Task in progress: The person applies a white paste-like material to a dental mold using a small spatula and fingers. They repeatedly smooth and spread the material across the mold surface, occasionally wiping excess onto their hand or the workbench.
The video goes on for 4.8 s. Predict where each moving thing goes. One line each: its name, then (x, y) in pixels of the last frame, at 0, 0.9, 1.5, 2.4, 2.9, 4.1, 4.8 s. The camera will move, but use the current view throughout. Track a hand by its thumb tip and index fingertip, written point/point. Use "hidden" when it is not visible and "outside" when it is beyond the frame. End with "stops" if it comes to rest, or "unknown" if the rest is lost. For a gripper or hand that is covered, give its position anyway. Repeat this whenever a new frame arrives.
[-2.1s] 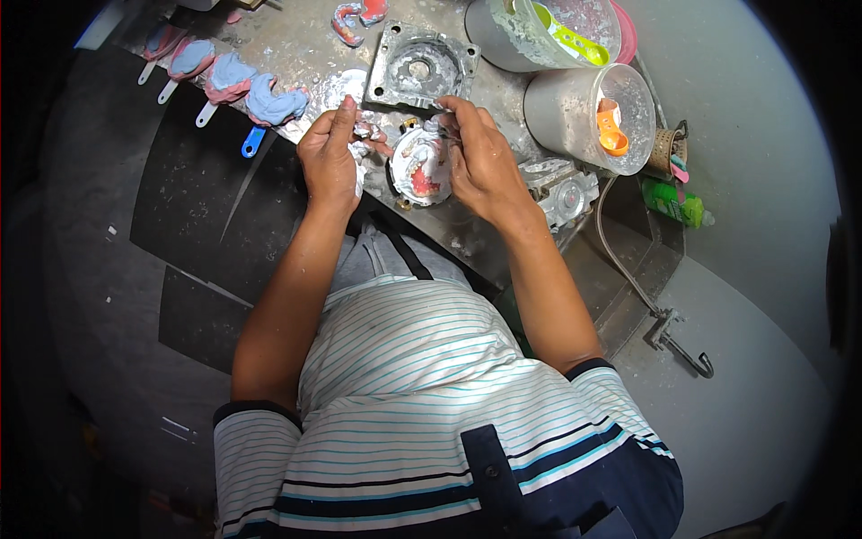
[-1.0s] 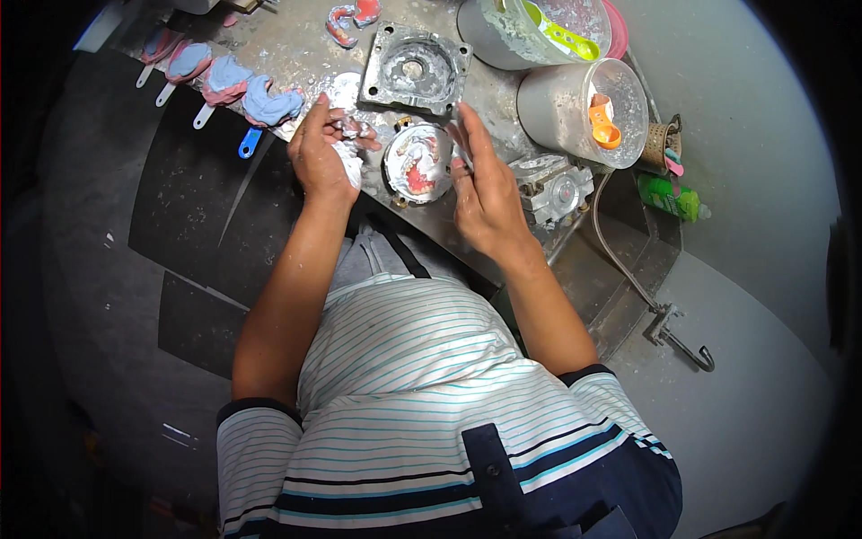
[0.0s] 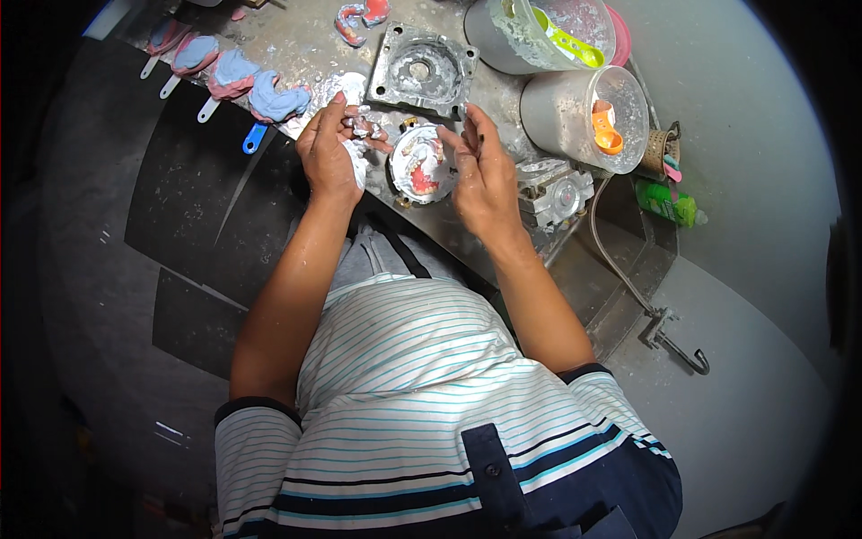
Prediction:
small metal spatula: (466, 124) (445, 121) (425, 132) (473, 127) (452, 105) (458, 130) (456, 125)
right hand: (465, 147)/(473, 107) (450, 143)/(450, 99) (435, 174)/(437, 112) (469, 144)/(483, 101) (442, 141)/(458, 83) (434, 168)/(476, 110) (463, 150)/(486, 102)

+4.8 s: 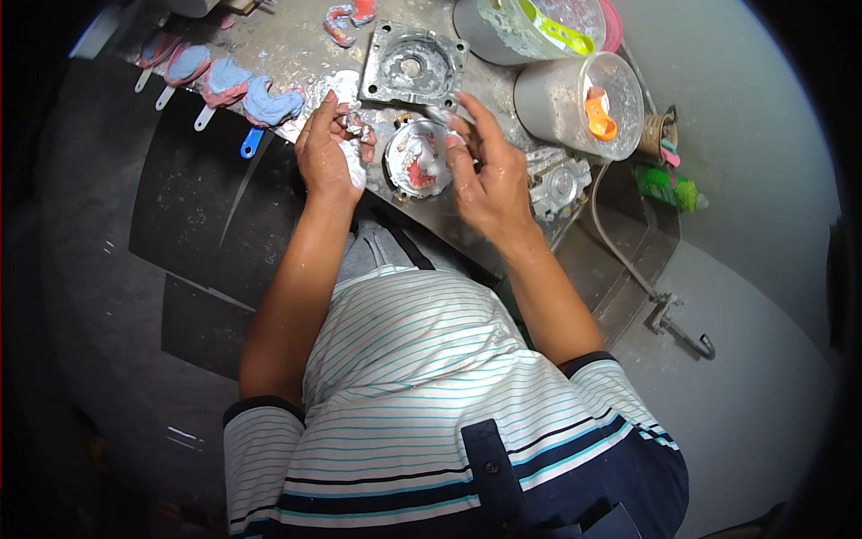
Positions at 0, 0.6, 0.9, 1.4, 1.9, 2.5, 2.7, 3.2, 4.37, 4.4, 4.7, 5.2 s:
small metal spatula: (447, 119) (462, 150) (449, 160) (452, 183) (441, 192) (443, 192) (465, 185) (454, 165) (439, 198) (440, 198) (429, 185) (428, 188)
left hand: (327, 93)/(348, 107) (372, 143)/(367, 144) (378, 148)/(374, 145) (378, 129)/(373, 129) (373, 126)/(365, 127) (377, 129)/(367, 131) (379, 128)/(369, 130) (381, 130)/(370, 132) (388, 132)/(378, 136) stops
right hand: (455, 143)/(475, 95) (467, 162)/(468, 140) (449, 172)/(454, 153) (445, 186)/(453, 162) (425, 190)/(445, 158) (428, 185)/(438, 160) (445, 179)/(453, 155) (449, 177)/(475, 139) (437, 218)/(464, 179) (441, 217)/(469, 178) (426, 207)/(461, 170) (439, 201)/(473, 163)

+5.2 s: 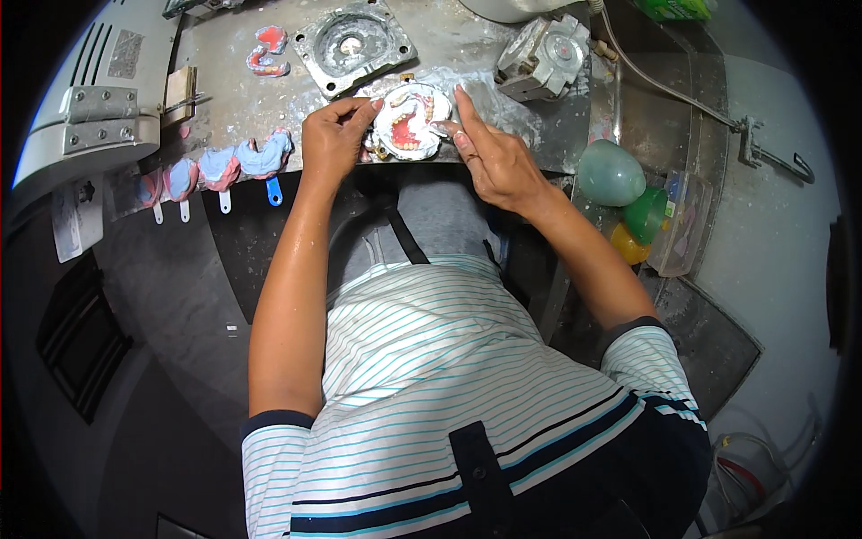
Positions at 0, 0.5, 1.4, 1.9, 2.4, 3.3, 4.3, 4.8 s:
small metal spatula: (442, 131) (420, 131) (437, 135) (354, 183) hidden hidden (428, 102) (426, 94)
left hand: (379, 103)/(376, 110) (384, 100)/(379, 104) (389, 99)/(387, 103) (271, 87)/(318, 91) (301, 115)/(335, 110) (294, 129)/(329, 121) (311, 145)/(341, 132) (310, 144)/(340, 131)
right hand: (461, 135)/(465, 84) (431, 137)/(445, 78) (456, 139)/(462, 80) (377, 211)/(371, 132) (402, 143)/(391, 86) (420, 140)/(369, 99) (418, 115)/(417, 107) (402, 114)/(401, 107)

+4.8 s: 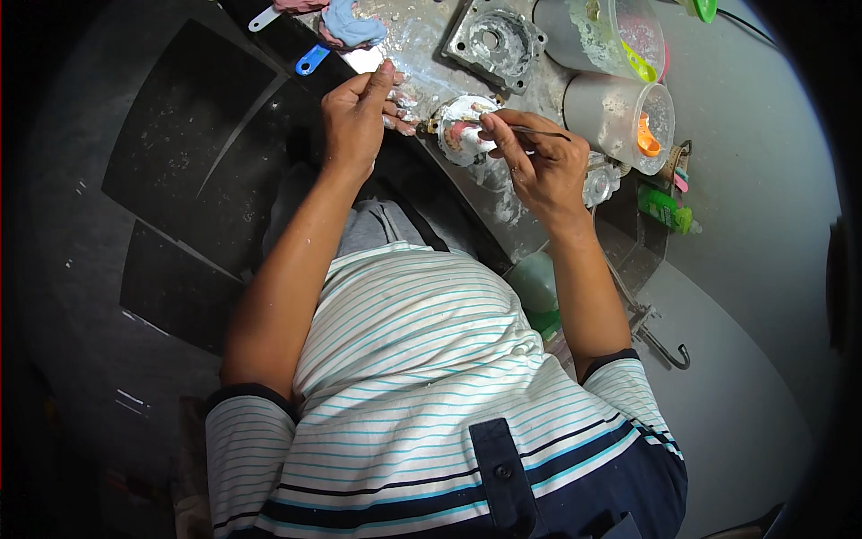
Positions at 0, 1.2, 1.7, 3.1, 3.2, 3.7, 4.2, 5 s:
small metal spatula: (523, 131) (505, 129) (534, 140) (484, 107) (486, 108) (480, 107) (481, 128) (482, 164)
left hand: (389, 64)/(405, 81) (388, 64)/(406, 80) (389, 60)/(409, 77) (330, 42)/(367, 66) (331, 41)/(367, 65) stops
right hand: (492, 124)/(492, 118) (471, 127)/(484, 134) (493, 140)/(499, 142) (457, 141)/(497, 108) (461, 139)/(499, 107) (455, 143)/(486, 105) (468, 175)/(461, 150) (478, 176)/(472, 146)

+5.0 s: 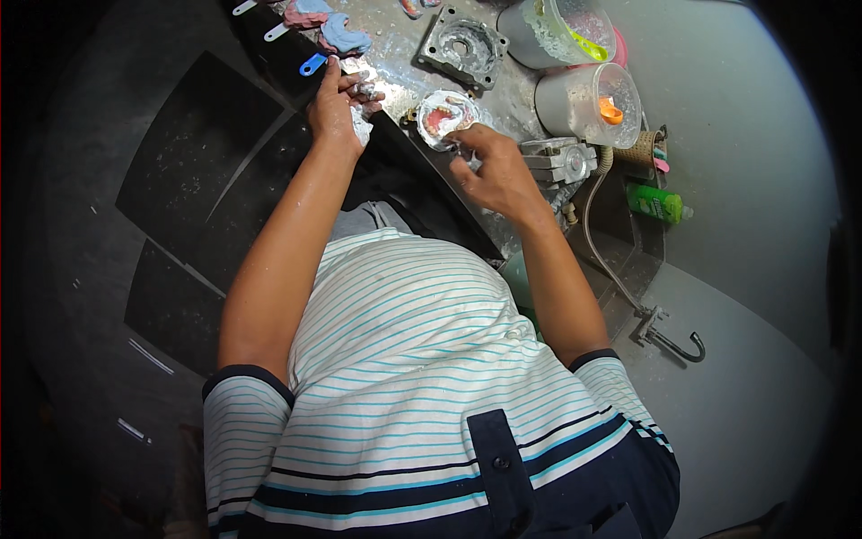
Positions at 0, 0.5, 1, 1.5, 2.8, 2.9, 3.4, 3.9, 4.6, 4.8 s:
small metal spatula: (461, 150) (472, 134) (442, 152) (456, 151) (459, 158) (462, 158) (458, 147) (408, 96) (432, 158) (434, 159)
left hand: (332, 56)/(361, 76) (340, 36)/(372, 53) (335, 46)/(359, 62) (356, 29)/(371, 54) (427, 18)/(412, 46) (419, 15)/(406, 43) (416, 9)/(410, 39) (436, 23)/(431, 56) (413, 12)/(411, 44) (412, 16)/(409, 44)
right hand: (458, 161)/(451, 135) (468, 152)/(465, 114) (447, 181)/(454, 133) (456, 173)/(476, 142) (451, 170)/(483, 156) (453, 169)/(485, 153) (453, 163)/(473, 141) (384, 124)/(430, 102) (398, 167)/(450, 165) (398, 170)/(443, 170)

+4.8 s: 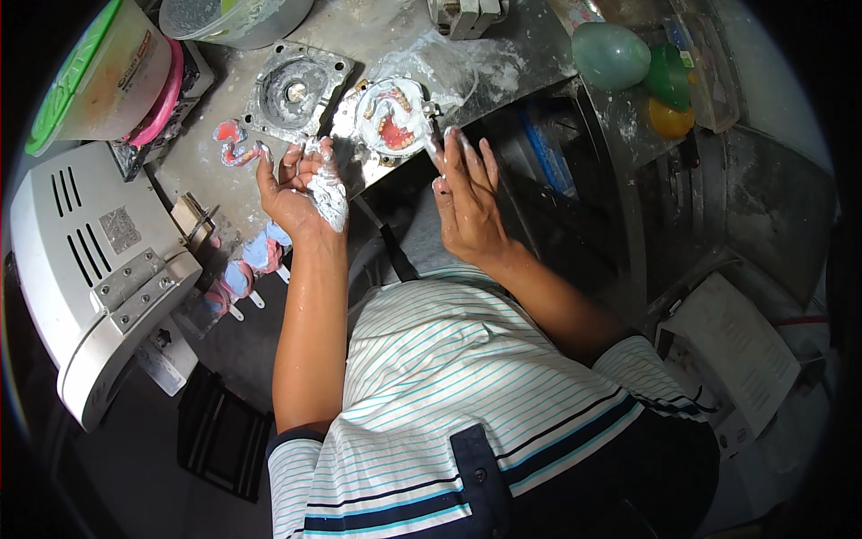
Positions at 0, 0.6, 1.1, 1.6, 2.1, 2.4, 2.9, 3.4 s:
small metal spatula: (436, 141) (435, 129) (440, 112) (430, 105) (416, 83) (420, 89) (411, 69) (416, 66)
left hand: (258, 156)/(293, 153) (259, 161)/(291, 160) (264, 164)/(298, 157) (261, 171)/(293, 168) (264, 181)/(297, 175) (257, 188)/(290, 180) (258, 182)/(294, 175) (261, 176)/(296, 168)
right hand: (441, 184)/(450, 136) (431, 174)/(443, 123) (452, 133)/(460, 81) (442, 134)/(435, 74) (434, 106)/(420, 49) (429, 113)/(423, 60) (413, 81)/(418, 54) (407, 84)/(412, 56)

